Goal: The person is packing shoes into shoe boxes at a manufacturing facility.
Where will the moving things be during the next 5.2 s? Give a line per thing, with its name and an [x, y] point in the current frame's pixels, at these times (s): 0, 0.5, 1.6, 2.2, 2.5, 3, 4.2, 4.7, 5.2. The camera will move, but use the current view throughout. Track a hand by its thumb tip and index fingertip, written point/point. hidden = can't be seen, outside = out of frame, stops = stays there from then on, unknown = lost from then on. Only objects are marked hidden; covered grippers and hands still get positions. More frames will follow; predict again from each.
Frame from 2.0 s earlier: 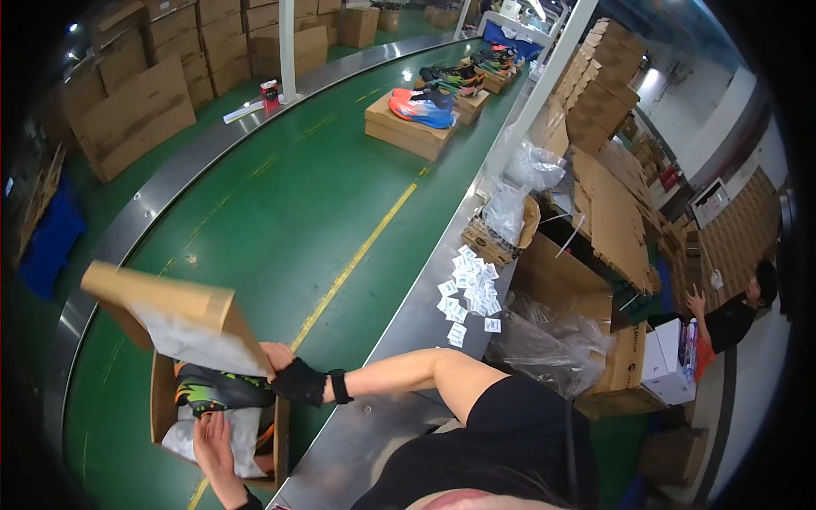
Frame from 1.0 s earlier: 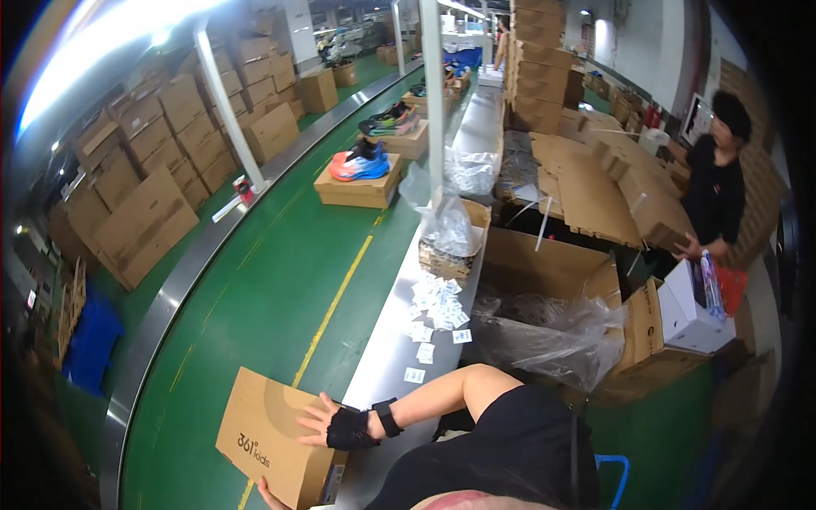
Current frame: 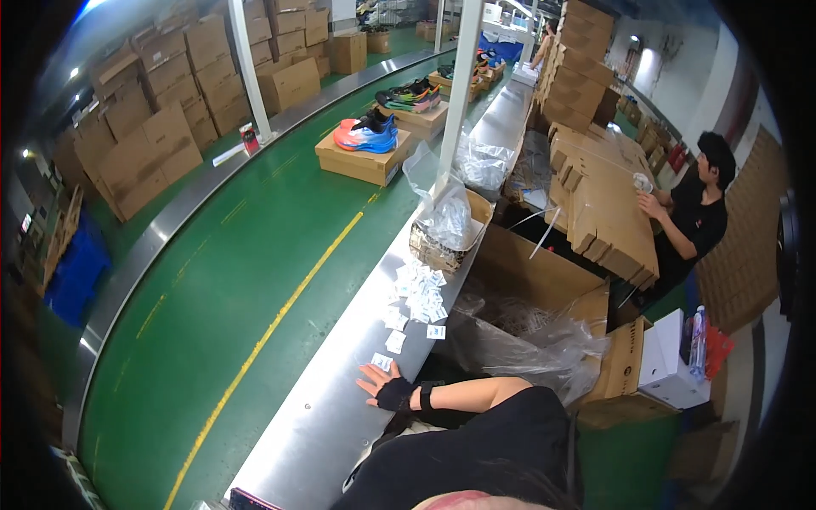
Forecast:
left hand: [293, 467]/[274, 461] [311, 467]/[285, 461] [312, 460]/[286, 459] [310, 464]/[283, 458] [311, 465]/[283, 458] [307, 463]/[281, 458] [306, 456]/[281, 452] [302, 455]/[276, 452] unknown
right hand: [372, 403]/[359, 381] [379, 409]/[373, 385] [379, 403]/[374, 381] [389, 383]/[385, 363] [389, 383]/[386, 363] [387, 383]/[384, 363] [383, 380]/[381, 362] stops

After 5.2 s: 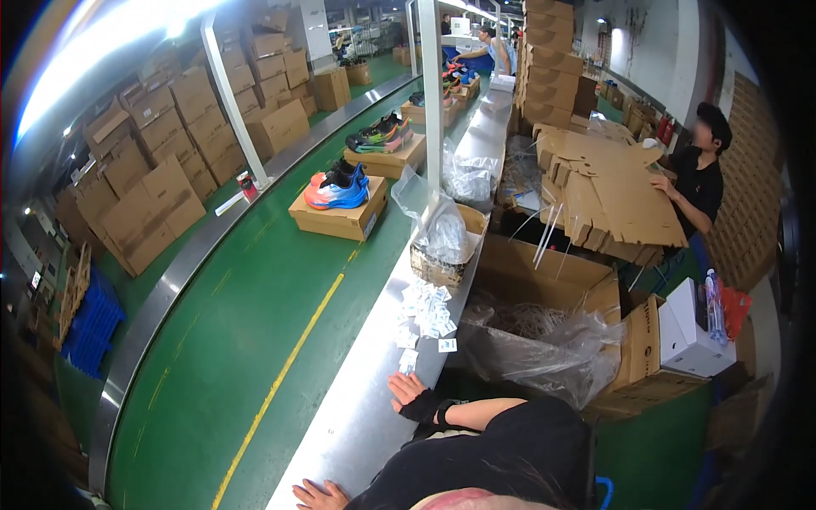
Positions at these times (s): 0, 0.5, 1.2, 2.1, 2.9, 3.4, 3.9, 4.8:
right hand: [396, 401]/[391, 384] [396, 400]/[393, 384] [398, 402]/[394, 386] [407, 403]/[402, 388] [405, 390]/[399, 374] [408, 386]/[401, 370] [409, 376]/[408, 363] [402, 389]/[402, 377]

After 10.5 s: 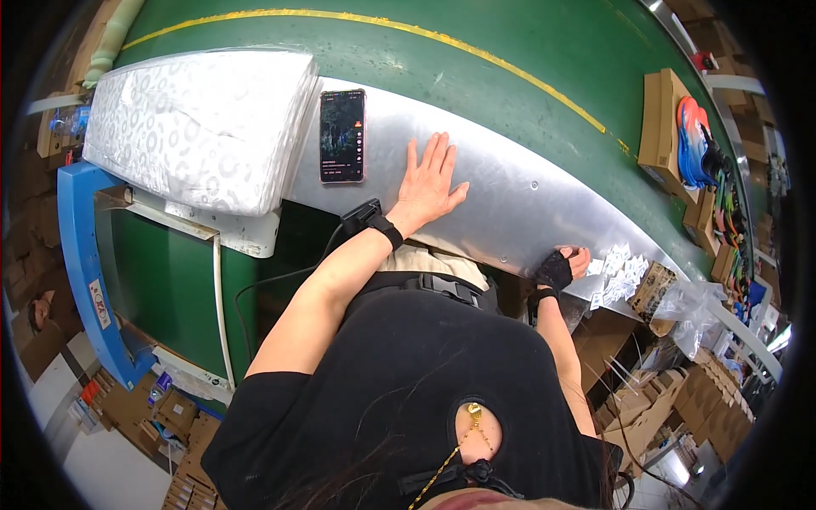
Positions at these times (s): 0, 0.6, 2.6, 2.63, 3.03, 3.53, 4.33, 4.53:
left hand: [464, 186]/[452, 147] [466, 187]/[453, 148] [345, 494]/[460, 461] [349, 506]/[462, 463] outside/[477, 462] [466, 478]/[507, 462] [504, 477]/[531, 489] [502, 478]/[528, 488]

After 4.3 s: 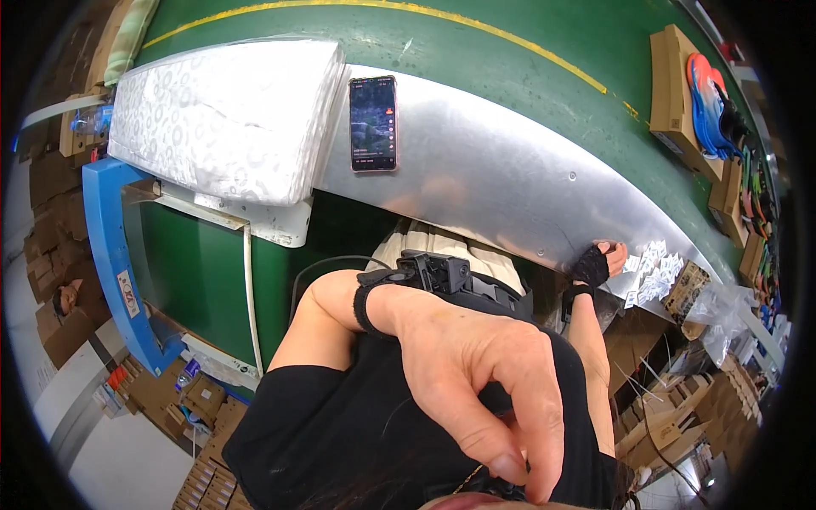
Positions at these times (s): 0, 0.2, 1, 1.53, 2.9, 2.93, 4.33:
left hand: [502, 482]/[531, 498] [501, 483]/[529, 496] [522, 496]/[554, 505] [530, 500]/[564, 507] [553, 496]/[578, 500] [553, 496]/[578, 500] [564, 493]/[588, 494]

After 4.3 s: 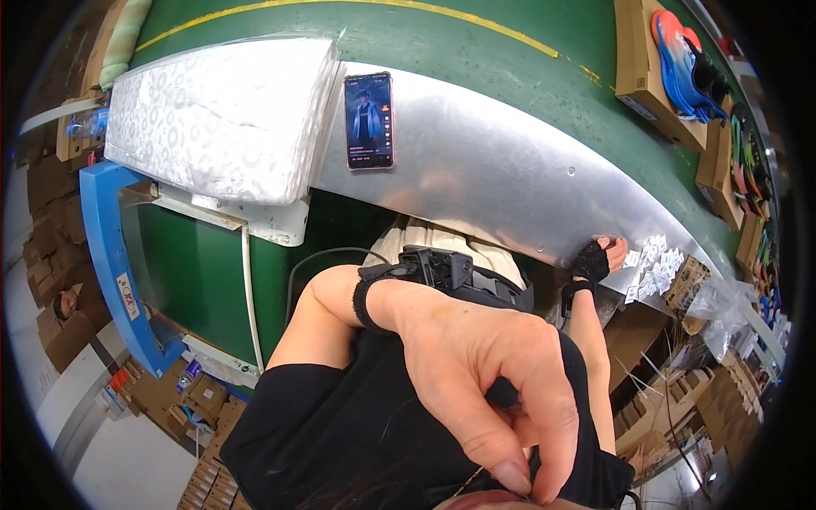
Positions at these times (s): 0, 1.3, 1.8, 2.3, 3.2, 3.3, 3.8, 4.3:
left hand: [503, 485]/[538, 491] [537, 481]/[527, 459] [552, 477]/[523, 455] [533, 504]/[512, 467] outside/[502, 466] [522, 508]/[507, 462] [523, 503]/[505, 457] [513, 501]/[502, 455]

